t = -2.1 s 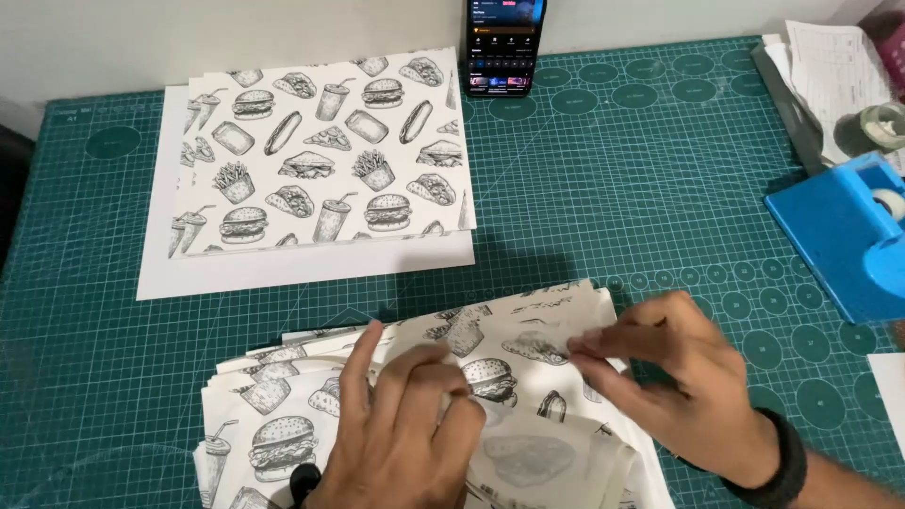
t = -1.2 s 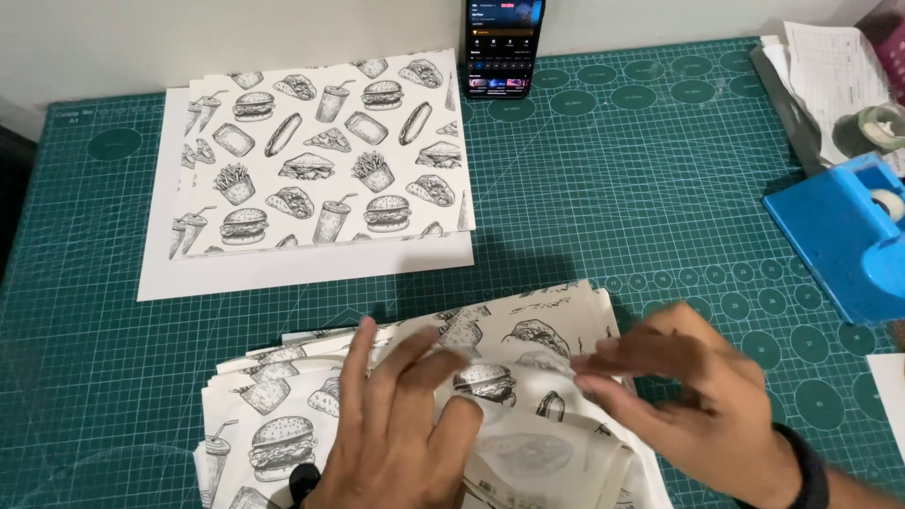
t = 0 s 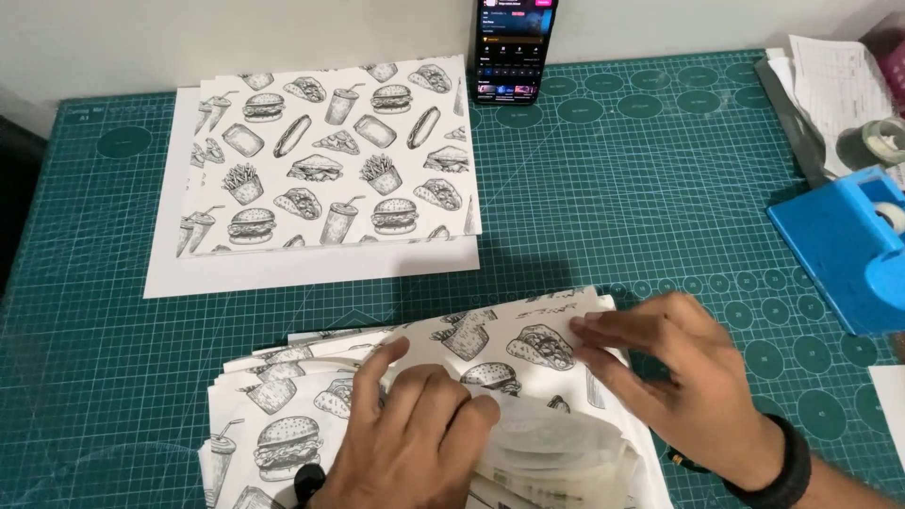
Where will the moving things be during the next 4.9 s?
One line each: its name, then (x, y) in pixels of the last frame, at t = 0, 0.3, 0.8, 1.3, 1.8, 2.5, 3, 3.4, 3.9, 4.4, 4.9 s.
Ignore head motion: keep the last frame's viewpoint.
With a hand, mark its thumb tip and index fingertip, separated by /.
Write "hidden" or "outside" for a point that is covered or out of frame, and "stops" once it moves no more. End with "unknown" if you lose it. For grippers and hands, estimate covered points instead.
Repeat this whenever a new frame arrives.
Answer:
bunch of fast-food print paper sheets: (492, 460) (493, 467) (494, 469) (491, 465) (495, 470) (496, 471) (473, 479) outside (449, 498) (485, 447) (472, 454)
left hand: (466, 415)/(483, 410) (484, 444)/(472, 442) (471, 450)/(474, 434) (502, 470)/(472, 436) (496, 431)/(479, 427) (463, 433)/(495, 433) (481, 442)/(485, 420) (483, 431)/(485, 423) outside/(439, 481) outside outside
right hand: (577, 361)/(593, 326) (575, 378)/(601, 347) (579, 363)/(590, 319) (609, 429)/(613, 404) (580, 359)/(586, 335) (580, 358)/(581, 323) (587, 490)/(596, 474) (590, 490)/(591, 327) (582, 447)/(544, 414) (639, 420)/(648, 405) (836, 456)/(801, 289)

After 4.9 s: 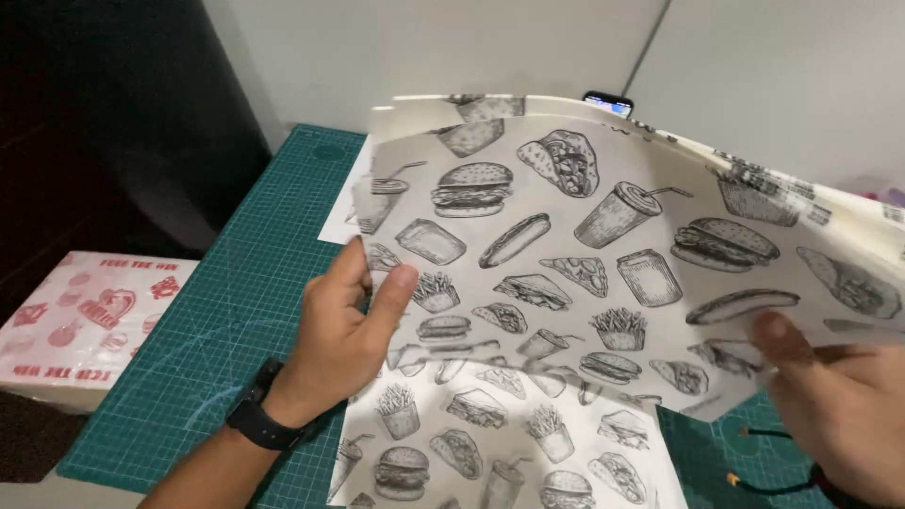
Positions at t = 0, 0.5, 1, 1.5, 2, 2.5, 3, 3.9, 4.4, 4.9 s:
bunch of fast-food print paper sheets: (587, 262) (597, 244) (583, 299) (574, 302) (574, 304) (570, 302) (554, 303) (549, 321) (495, 288) (326, 230)
left hand: (408, 276)/(409, 262) (416, 231)/(400, 199) (419, 271)/(416, 259) (424, 275)/(414, 230) (424, 274)/(425, 263) (415, 306)/(401, 287) (404, 303)/(402, 284) (389, 314)/(395, 267) (366, 258)/(354, 216) (217, 216)/(226, 192)
right hand: (756, 304)/(750, 252) (821, 289)/(847, 232) (758, 314)/(777, 278) (783, 302)/(802, 236) (779, 317)/(797, 254) (766, 336)/(770, 334) (739, 332)/(726, 391) (807, 336)/(816, 346) (705, 253)/(643, 264) (633, 293)/(583, 299)

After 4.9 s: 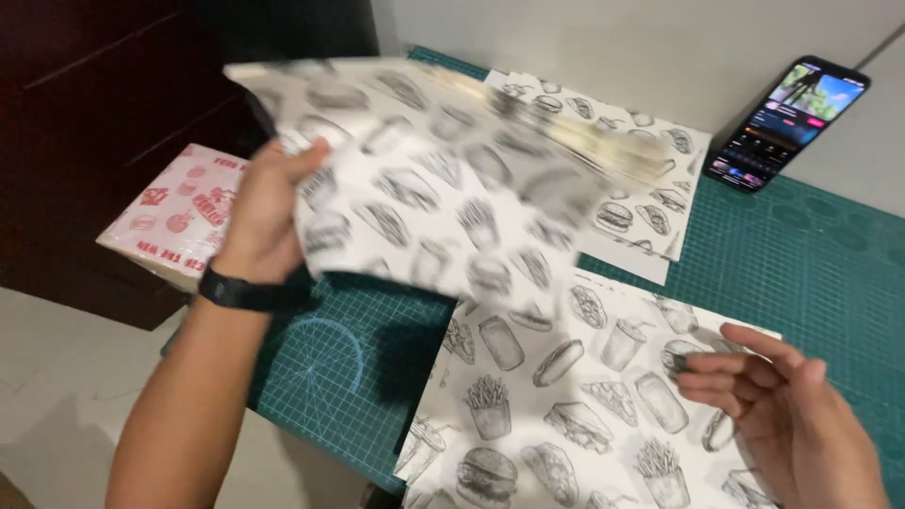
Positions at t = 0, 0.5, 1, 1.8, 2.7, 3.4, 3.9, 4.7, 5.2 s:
bunch of fast-food print paper sheets: (438, 184) (326, 162) (342, 199) (336, 218) (353, 231) (353, 224) (361, 217) stops
stack of fast-food print paper sheets: (594, 424) (594, 424) (594, 424) (594, 424) (594, 424) (594, 424) (594, 424) (594, 424) (588, 381)
left hand: (331, 146)/(343, 120) (250, 177)/(251, 171) (267, 191)/(267, 185) (237, 231)/(247, 247) (230, 231)/(200, 196) (235, 234)/(220, 215) (390, 194)/(384, 182) (732, 321)/(736, 305) (736, 336)/(746, 308)
right hand: (807, 351)/(719, 333) (780, 373)/(722, 345) (784, 386)/(722, 355) (781, 378)/(726, 351) (745, 331)/(701, 349) (743, 341)/(700, 375) (749, 389)/(721, 360) (767, 422)/(750, 408) (760, 387)/(784, 346)

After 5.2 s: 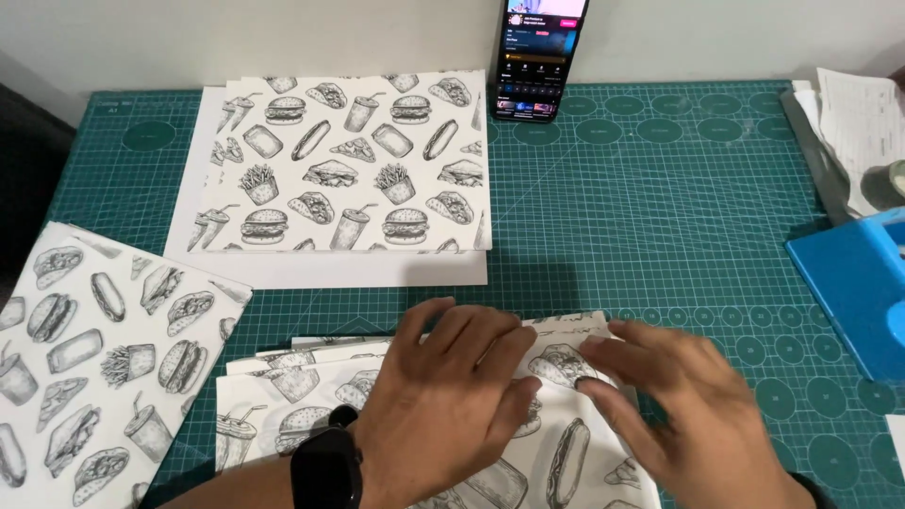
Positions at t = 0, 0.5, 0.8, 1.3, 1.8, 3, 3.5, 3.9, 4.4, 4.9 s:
stack of fast-food print paper sheets: (436, 450) (437, 457) (436, 461) (437, 465) (443, 471) (438, 461) (433, 464) (435, 461) (441, 455) (441, 452)
left hand: (531, 379)/(529, 342) (517, 373)/(518, 375) (489, 365)/(511, 400) (516, 390)/(528, 405) (541, 398)/(529, 396) (521, 394)/(520, 406) (523, 393)/(523, 404) (511, 387)/(529, 402) (507, 403)/(531, 407) (532, 417)/(531, 397)
right hand: (590, 403)/(596, 347) (610, 431)/(608, 395) (607, 377)/(618, 334) (604, 377)/(598, 338) (615, 376)/(601, 339) (610, 412)/(620, 373) (594, 388)/(607, 348) (589, 368)/(602, 333) (605, 372)/(627, 340) (614, 385)/(639, 363)

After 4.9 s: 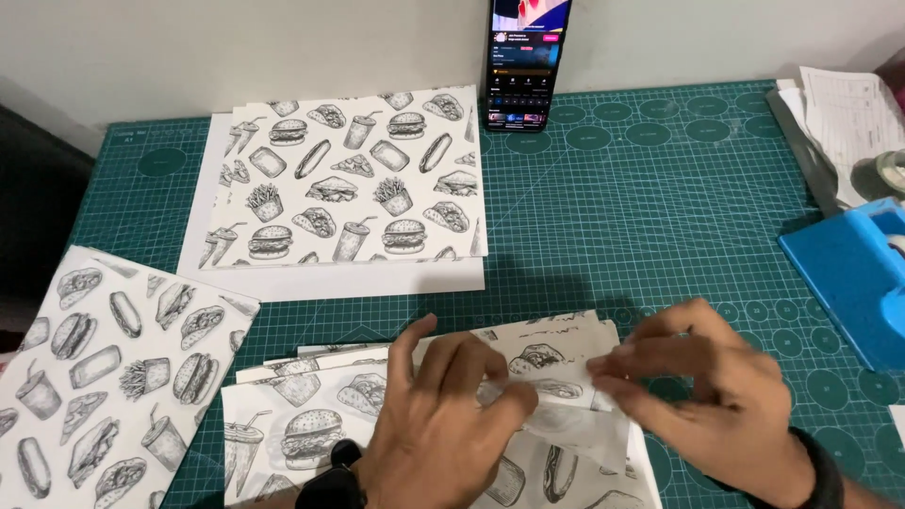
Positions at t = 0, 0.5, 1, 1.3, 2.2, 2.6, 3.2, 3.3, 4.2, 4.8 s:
left hand: (524, 412)/(521, 393) (510, 405)/(517, 392) (502, 402)/(512, 399) (498, 412)/(526, 396) (495, 400)/(515, 401) outside/(531, 412) (507, 440)/(524, 406) (496, 397)/(517, 404) (505, 420)/(525, 410) (523, 425)/(529, 399)
right hand: (599, 378)/(620, 355) (585, 384)/(603, 350) (579, 369)/(598, 321) (603, 371)/(619, 332) (575, 372)/(594, 333) (582, 368)/(598, 324) (584, 365)/(591, 331) (574, 367)/(585, 332) (601, 372)/(604, 347) (585, 384)/(596, 364)

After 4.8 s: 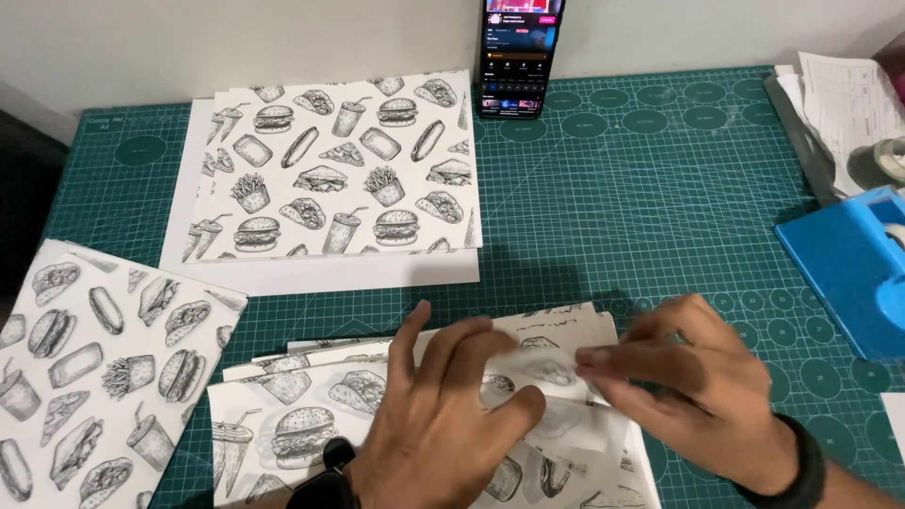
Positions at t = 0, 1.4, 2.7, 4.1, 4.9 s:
left hand: (521, 420)/(527, 395) (500, 401)/(518, 393) (497, 396)/(521, 396) (501, 411)/(527, 397) (523, 431)/(535, 412)
right hand: (585, 378)/(597, 359) (596, 381)/(624, 356) (607, 367)/(613, 334) (608, 369)/(628, 340) (592, 355)/(597, 331)

